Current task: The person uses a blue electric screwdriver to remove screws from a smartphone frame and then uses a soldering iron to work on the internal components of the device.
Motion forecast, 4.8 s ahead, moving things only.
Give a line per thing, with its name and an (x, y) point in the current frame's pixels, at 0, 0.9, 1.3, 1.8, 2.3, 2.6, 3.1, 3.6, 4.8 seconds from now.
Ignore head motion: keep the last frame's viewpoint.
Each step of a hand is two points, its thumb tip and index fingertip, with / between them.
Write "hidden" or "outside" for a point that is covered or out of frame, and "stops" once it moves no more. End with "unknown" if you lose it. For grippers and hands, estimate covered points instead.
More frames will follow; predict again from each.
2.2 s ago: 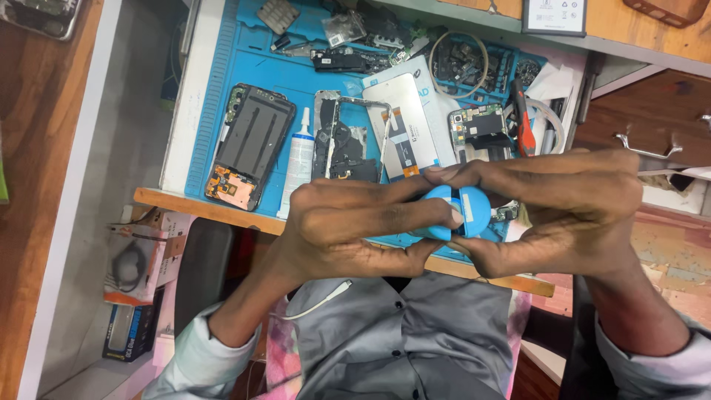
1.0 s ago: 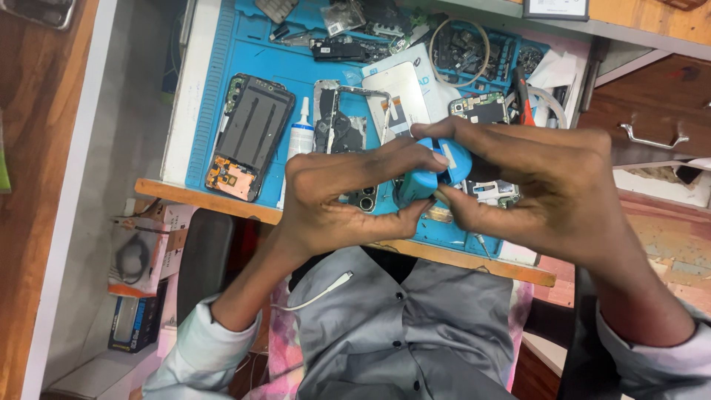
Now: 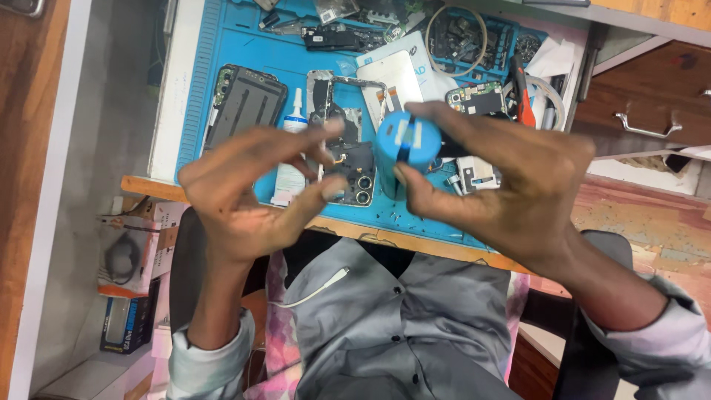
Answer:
blue electric rotary tool: (404, 147) (380, 133) (381, 133) (446, 205) (444, 215) (422, 213) (430, 236) (434, 232) (330, 172)
left hand: (352, 175)/(335, 113) (369, 161)/(354, 91) (373, 162)/(362, 92) (420, 210)/(401, 142) (351, 198)/(388, 154) (414, 247)/(419, 167) (428, 273)/(419, 171) (437, 271)/(417, 169) (350, 146)/(354, 130)
right hand: (403, 167)/(419, 110) (376, 147)/(390, 79) (380, 152)/(390, 83) (433, 238)/(445, 156) (474, 300)/(475, 279) (444, 290)/(437, 286) (479, 212)/(454, 132) (447, 205)/(433, 157) (463, 217)/(490, 196)

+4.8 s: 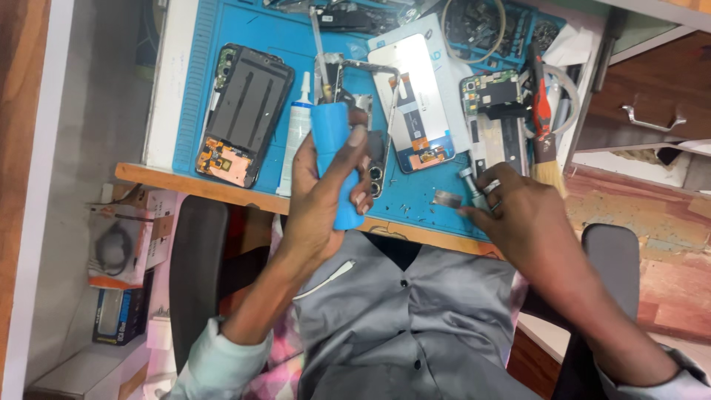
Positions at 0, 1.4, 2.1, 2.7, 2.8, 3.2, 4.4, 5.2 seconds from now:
blue electric rotary tool: (337, 164) (366, 183) (382, 230) (373, 221) (373, 222) (374, 223) (375, 225) (372, 220)
silver precision screwdriver: (475, 191) (490, 172) (465, 176) (449, 169) (455, 171) (456, 186) (449, 206) (442, 199)
left hand: (360, 137)/(362, 120) (391, 189)/(375, 144) (411, 241)/(406, 208) (404, 228)/(403, 195) (404, 230)/(403, 200) (404, 233)/(397, 207) (399, 239)/(394, 207) (393, 234)/(390, 202)
right hand: (465, 213)/(492, 193) (491, 171)/(531, 129) (470, 176)/(516, 107) (445, 171)/(501, 106) (445, 176)/(512, 111) (449, 187)/(530, 124) (445, 220)/(503, 163) (438, 222)/(487, 158)

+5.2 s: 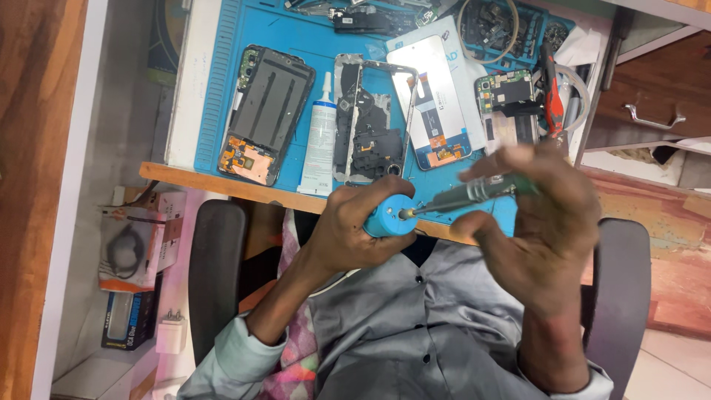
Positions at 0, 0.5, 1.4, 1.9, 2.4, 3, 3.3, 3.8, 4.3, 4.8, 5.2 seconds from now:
blue electric rotary tool: (391, 217) (393, 216) (399, 224) (381, 197) (348, 177) (368, 184) (393, 189) (414, 198) (412, 197) (410, 204) (411, 209)
silver precision screwdriver: (472, 193) (470, 197) (477, 211) (587, 172) (496, 191) (499, 191) (527, 179) (500, 173) (502, 173) (505, 183) (511, 205)
left hand: (412, 231)/(410, 198) (416, 229)/(411, 199) (419, 227)/(414, 198) (409, 200)/(397, 182) (393, 173)/(374, 165) (401, 188)/(387, 162) (417, 203)/(402, 159) (435, 220)/(415, 167) (433, 220)/(410, 168) (433, 225)/(415, 175) (433, 228)/(416, 180)
right hand: (466, 216)/(520, 151) (469, 196)/(509, 156) (499, 194)/(513, 168) (560, 176)/(654, 132) (496, 197)/(531, 153) (500, 191)/(543, 149) (522, 187)/(576, 134) (488, 186)/(568, 122) (484, 183)/(575, 124) (490, 187)/(600, 128) (497, 200)/(615, 165)

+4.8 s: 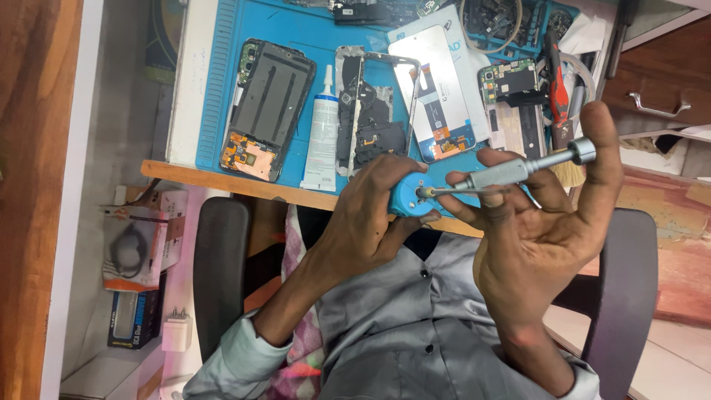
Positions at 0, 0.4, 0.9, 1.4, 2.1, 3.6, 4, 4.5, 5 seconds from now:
blue electric rotary tool: (412, 197) (413, 202) (412, 199) (410, 196) (400, 182) (378, 179) stops
silver precision screwdriver: (509, 173) (515, 195) (498, 212) (494, 205) (491, 173) (475, 161) (472, 160) (468, 161) (467, 157)
left hand: (436, 217)/(418, 167) (436, 220)/(418, 172) (436, 217)/(415, 169) (434, 211)/(418, 161) (424, 194)/(402, 151) (379, 175)/(378, 149) (395, 172)/(370, 149) (388, 168)/(373, 140) (388, 169)/(374, 141)
right hand: (495, 177)/(605, 115) (501, 191)/(621, 153) (489, 215)/(578, 203) (508, 195)/(553, 192) (498, 182)/(554, 134) (489, 165)/(557, 110) (474, 172)/(545, 118) (474, 169)/(550, 108) (457, 170)/(540, 101)

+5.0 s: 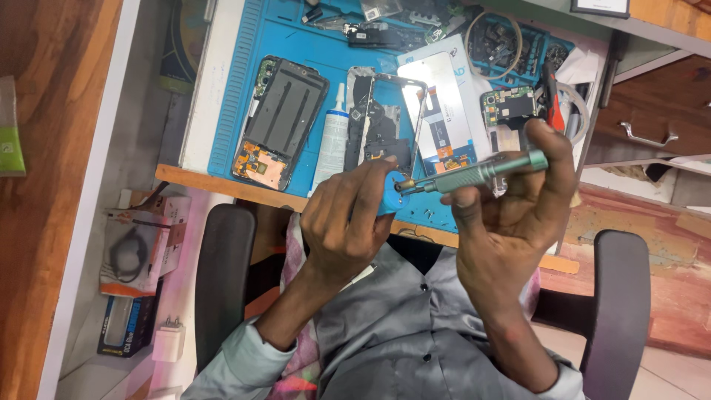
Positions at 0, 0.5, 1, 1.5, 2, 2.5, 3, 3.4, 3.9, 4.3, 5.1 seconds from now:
blue electric rotary tool: (390, 193) (392, 193) (396, 198) (348, 177) (357, 177) (352, 185) (367, 197) (372, 204) stops
silver precision screwdriver: (473, 176) (473, 174) (476, 184) (504, 186) (479, 191) (506, 180) (478, 187) (467, 185) (455, 182) (455, 184) (424, 198)
left hand: (395, 183)/(384, 156) (400, 184)/(386, 155) (405, 189)/(392, 162) (344, 167)/(349, 125) (345, 150)/(359, 115) (342, 171)/(367, 152) (351, 174)/(392, 156) (342, 163)/(396, 168) (344, 168)/(399, 168) (346, 170)/(399, 171) (345, 165)/(395, 179)
right hand: (463, 187)/(544, 126) (465, 183)/(534, 142) (465, 189)/(546, 143) (496, 192)/(543, 144) (468, 199)/(506, 154) (506, 186)/(543, 142) (474, 195)/(525, 140) (462, 192)/(516, 142) (448, 188)/(512, 135) (441, 190)/(514, 147) (427, 197)/(448, 180)

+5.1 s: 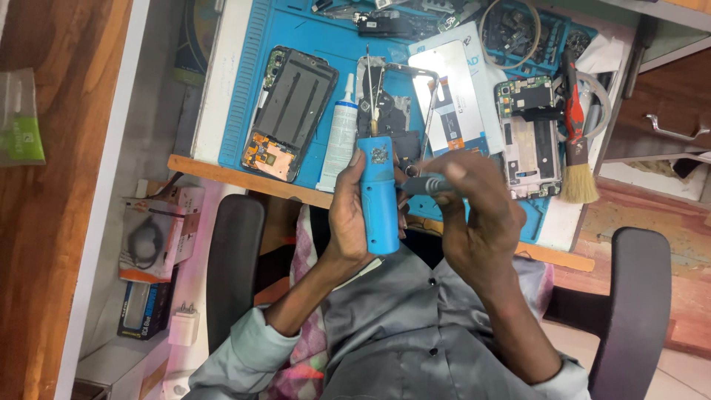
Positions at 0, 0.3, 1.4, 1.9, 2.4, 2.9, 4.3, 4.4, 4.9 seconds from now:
silver precision screwdriver: (429, 184) (426, 184) (424, 184) (415, 196) (421, 198) (419, 205) (415, 185) stops
right hand: (433, 184)/(453, 165) (436, 186)/(446, 165) (443, 182)/(445, 160) (436, 190)/(435, 187) (451, 185)/(436, 183) (397, 211)/(409, 206) (429, 184)/(440, 169) (422, 186)/(430, 173) (424, 184)/(435, 166)

